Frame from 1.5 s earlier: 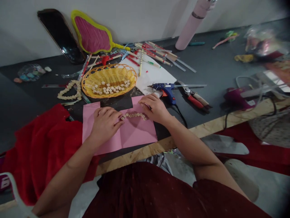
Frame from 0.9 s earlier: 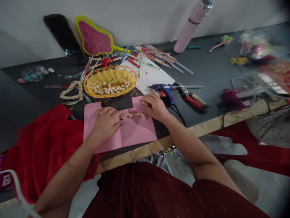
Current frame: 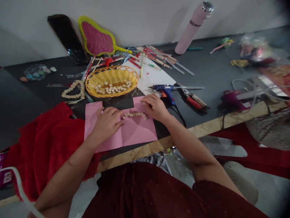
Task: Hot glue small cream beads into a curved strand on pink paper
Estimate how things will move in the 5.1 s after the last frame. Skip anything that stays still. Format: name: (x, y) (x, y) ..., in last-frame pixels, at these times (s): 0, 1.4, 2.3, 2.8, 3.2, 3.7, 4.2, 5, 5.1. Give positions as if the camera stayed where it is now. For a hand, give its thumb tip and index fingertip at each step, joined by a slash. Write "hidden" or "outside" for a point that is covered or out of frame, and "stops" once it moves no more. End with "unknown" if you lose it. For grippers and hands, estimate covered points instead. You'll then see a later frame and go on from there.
left hand: (124, 120)/(124, 114) (130, 115)/(132, 113) (129, 115)/(132, 113) (130, 116)/(132, 113) (129, 116)/(132, 114) (129, 114)/(132, 114) (129, 114)/(132, 113) (129, 116)/(132, 113) (129, 116)/(133, 114)
right hand: (144, 102)/(139, 104) (140, 113)/(135, 113) (141, 112)/(135, 113) (141, 111)/(136, 112) (143, 112)/(138, 112) (141, 119)/(135, 115) (139, 115)/(136, 114) stops

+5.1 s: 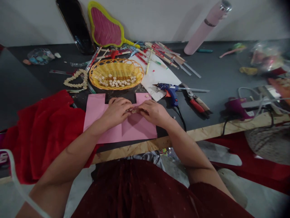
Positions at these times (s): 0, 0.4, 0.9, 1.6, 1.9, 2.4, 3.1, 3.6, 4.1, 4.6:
right hand: (140, 111)/(137, 111) (146, 106)/(141, 106) (148, 117)/(144, 111) (146, 115)/(144, 112) (146, 115)/(144, 112) (146, 117)/(143, 111) (136, 113)/(132, 110) stops

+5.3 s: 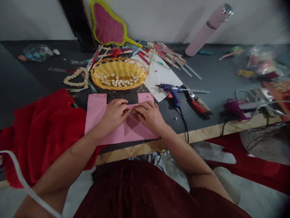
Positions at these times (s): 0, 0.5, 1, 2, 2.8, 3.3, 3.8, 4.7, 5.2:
right hand: (138, 113)/(134, 110) (137, 113)/(133, 110) (137, 113)/(133, 110) (138, 113)/(133, 110) (138, 113)/(133, 110) (137, 114)/(133, 109) (158, 118)/(152, 113) (139, 112)/(135, 109) (140, 113)/(134, 110)

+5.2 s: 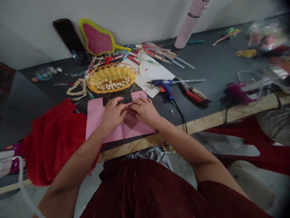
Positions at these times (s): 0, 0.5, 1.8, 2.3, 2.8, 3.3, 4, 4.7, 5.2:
curved strand of cream beads: (129, 108) (129, 109) (130, 109) (129, 109) (129, 109) (129, 109) (135, 109) (131, 110) (131, 110)
right hand: (135, 111)/(130, 109) (134, 111)/(130, 109) (134, 110)/(129, 109) (134, 110)/(130, 109) (134, 111)/(130, 109) (134, 111)/(129, 109) (148, 104)/(143, 102) (132, 110)/(130, 111) (132, 110)/(130, 110)

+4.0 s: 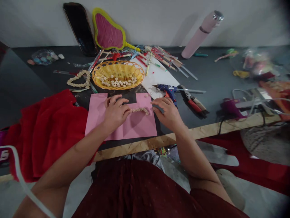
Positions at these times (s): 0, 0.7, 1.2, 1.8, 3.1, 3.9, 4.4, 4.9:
right hand: (154, 107)/(149, 105) (135, 111)/(133, 111) (136, 111)/(133, 110) (137, 111)/(132, 106) (163, 119)/(156, 118) (161, 120)/(154, 118) (155, 119)/(147, 116) (139, 113)/(132, 112)

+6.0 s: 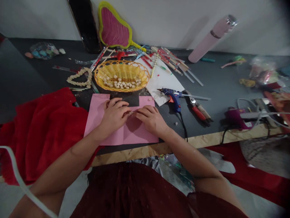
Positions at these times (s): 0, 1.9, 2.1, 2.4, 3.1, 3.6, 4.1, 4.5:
left hand: (130, 112)/(131, 112) (124, 114)/(126, 115) unknown

